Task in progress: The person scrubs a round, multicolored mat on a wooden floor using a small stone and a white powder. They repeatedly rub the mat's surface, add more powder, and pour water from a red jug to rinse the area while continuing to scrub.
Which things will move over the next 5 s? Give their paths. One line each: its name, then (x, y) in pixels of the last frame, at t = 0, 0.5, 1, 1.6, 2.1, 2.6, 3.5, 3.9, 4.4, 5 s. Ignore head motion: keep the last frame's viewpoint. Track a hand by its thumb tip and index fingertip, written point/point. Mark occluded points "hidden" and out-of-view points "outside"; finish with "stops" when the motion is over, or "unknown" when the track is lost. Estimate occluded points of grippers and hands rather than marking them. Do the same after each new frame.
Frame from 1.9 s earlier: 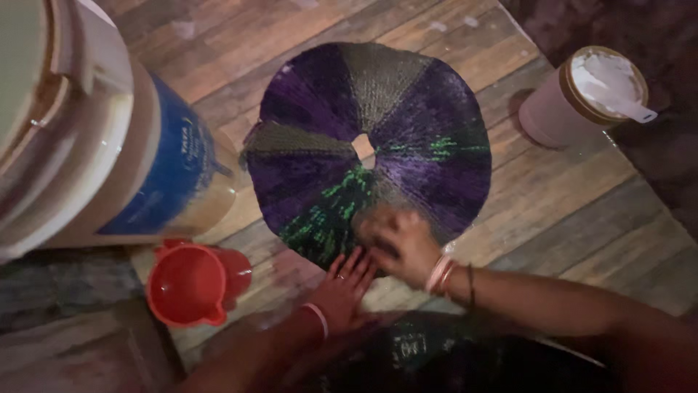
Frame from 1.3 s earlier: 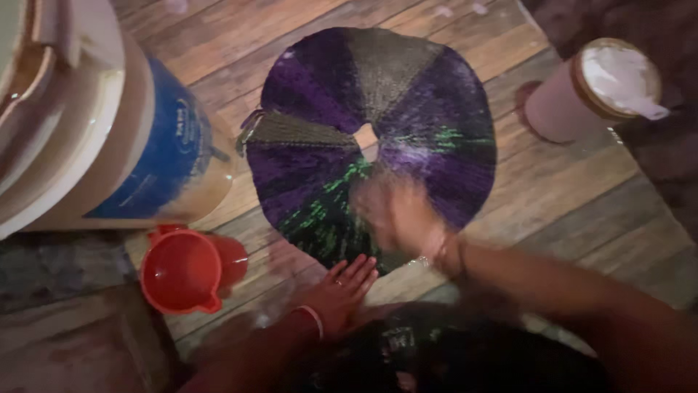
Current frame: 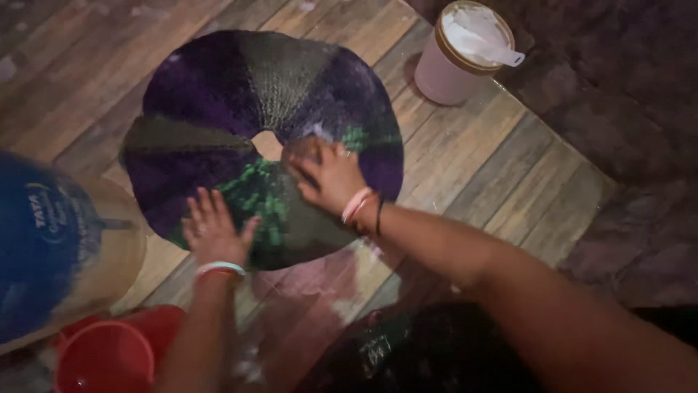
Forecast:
round multicolored knitted mat: (266, 147) (263, 159) (263, 159) (263, 159) (263, 159) (263, 159) (262, 196) (283, 212) (209, 23) (251, 86)
dark oval scrubbing stone: (303, 156) (296, 233) (295, 232) (321, 227) (317, 221) (404, 138) (434, 144) stops
left hand: (256, 217)/(211, 192) (316, 261)/(266, 216) (319, 268)/(264, 218) (320, 278)/(267, 223) (318, 281)/(268, 227) (320, 277)/(267, 227) (238, 176)/(237, 110) (210, 194)/(222, 172) (72, 20)/outside (211, 167)/(222, 154)
right hand: (302, 188)/(290, 157) (304, 264)/(284, 236) (307, 261)/(288, 240) (336, 249)/(319, 220) (340, 243)/(312, 220) (401, 152)/(402, 114) (330, 178)/(305, 175) (348, 175)/(319, 170) unknown

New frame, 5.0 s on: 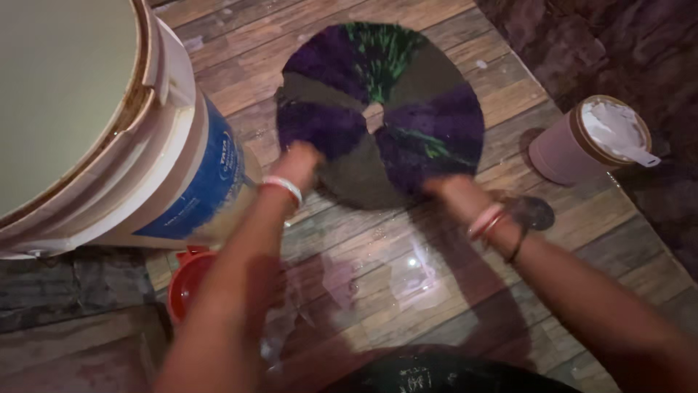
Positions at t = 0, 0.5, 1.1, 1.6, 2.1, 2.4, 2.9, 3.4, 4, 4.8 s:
round multicolored knitted mat: (376, 116) (366, 164) (391, 164) stops
white plastic scoop: (627, 148) (627, 148) (625, 130) (626, 143) (648, 120) (651, 129) (491, 113) (432, 157) (414, 161) (551, 101)
left hand: (311, 170)/(324, 162) (321, 213)/(324, 203) (465, 219)/(472, 183) (490, 204)/(497, 169) (470, 205)/(479, 170) (482, 192)/(488, 148) (426, 129)/(408, 127) (363, 158)/(376, 159) (342, 144)/(382, 156) (382, 167)/(385, 169)
right hand: (438, 193)/(418, 184) (391, 272)/(390, 262) (620, 139)/(636, 127) (625, 155)/(635, 141) (620, 129)/(630, 123) (654, 125)/(665, 124) (495, 118)/(502, 115) (423, 155)/(427, 154) (401, 194)/(402, 189) (589, 111)/(589, 123)

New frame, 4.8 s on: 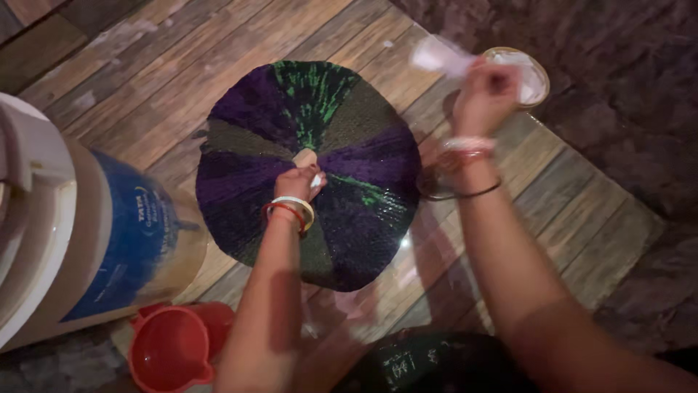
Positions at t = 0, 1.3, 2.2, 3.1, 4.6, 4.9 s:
white plastic scoop: (445, 57) (527, 84) stops
left hand: (314, 166)/(319, 167) (312, 90)/(333, 105) (230, 111)/(266, 143) (279, 192)/(226, 178) (335, 259)/(290, 215) (333, 263)/(293, 217)
right hand: (484, 56)/(488, 68) (378, 191)/(395, 164) (265, 165)/(260, 143) (337, 179)/(366, 133) (335, 193)/(351, 147) (392, 235)/(367, 190)

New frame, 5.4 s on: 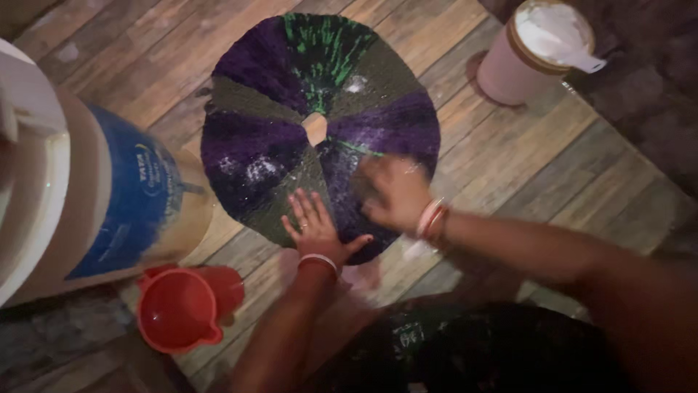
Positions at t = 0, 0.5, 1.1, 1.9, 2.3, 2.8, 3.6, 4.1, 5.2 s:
dark oval scrubbing stone: (373, 183) (389, 140) (359, 236) (352, 156) (323, 149) (316, 134) (346, 232) (360, 239) (403, 148)
left hand: (372, 238)/(313, 190) (370, 243)/(322, 192) (366, 253)/(322, 193) (371, 245)/(311, 203) (367, 254)/(309, 207) (367, 257)/(308, 209) (363, 258)/(309, 205) (362, 258)/(308, 203) (325, 220)/(284, 180)
right hand: (368, 211)/(366, 162) (381, 164)/(379, 138) (362, 259)/(348, 226) (346, 172)/(349, 139) (320, 171)/(314, 138) (317, 150)/(316, 118) (359, 226)/(348, 199) (373, 235)/(358, 211) (393, 160)/(399, 124)

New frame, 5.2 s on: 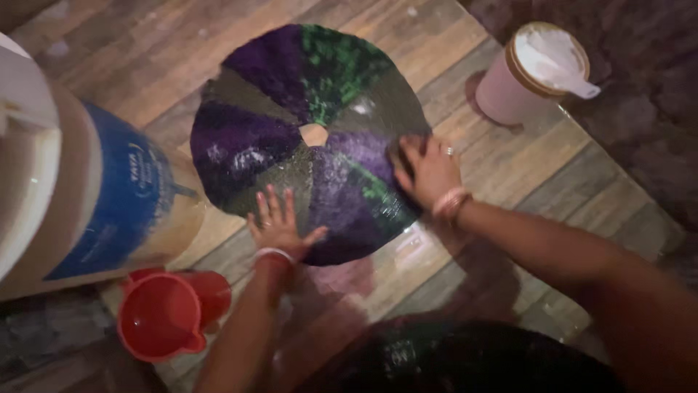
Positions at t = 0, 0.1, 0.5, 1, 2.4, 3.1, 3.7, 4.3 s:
dark oval scrubbing stone: (406, 162) (397, 185) (369, 219) (397, 145) (384, 153) (374, 125) (347, 222) (344, 214)
left hand: (325, 229)/(287, 188) (301, 220)/(273, 175) (368, 257)/(336, 212) (364, 252)/(331, 209) (362, 255)/(333, 211) (359, 254)/(333, 212) (355, 254)/(333, 212) (351, 248)/(330, 216)
right hand: (395, 172)/(402, 138) (390, 199)/(391, 166) (366, 233)/(367, 197) (388, 156)/(394, 123) (376, 156)/(394, 128) (363, 139)/(369, 112) (350, 238)/(339, 204) (340, 229)/(337, 197)

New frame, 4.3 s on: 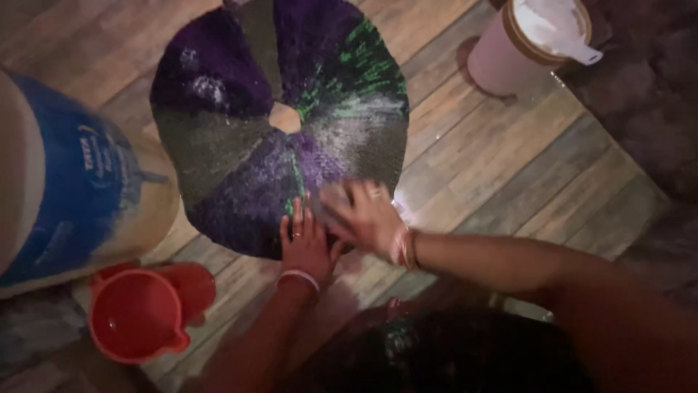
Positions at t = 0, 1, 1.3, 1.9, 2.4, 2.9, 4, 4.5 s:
round multicolored knitted mat: (284, 119) (314, 131) (309, 128) stops
dark oval scrubbing stone: (335, 207) (308, 191) (327, 216) (339, 201) (345, 196) (340, 212) (334, 182) (333, 184)
left hand: (342, 241)/(319, 209) (295, 205)/(276, 178) (337, 232)/(307, 199) (351, 243)/(308, 199) (349, 239)/(307, 194) (348, 245)/(307, 197) stops
right hand: (331, 223)/(327, 190) (299, 205)/(304, 170) (322, 234)/(317, 195) (335, 219)/(327, 185) (345, 212)/(337, 176) (341, 233)/(326, 198) (332, 198)/(318, 166) (332, 200)/(319, 169)

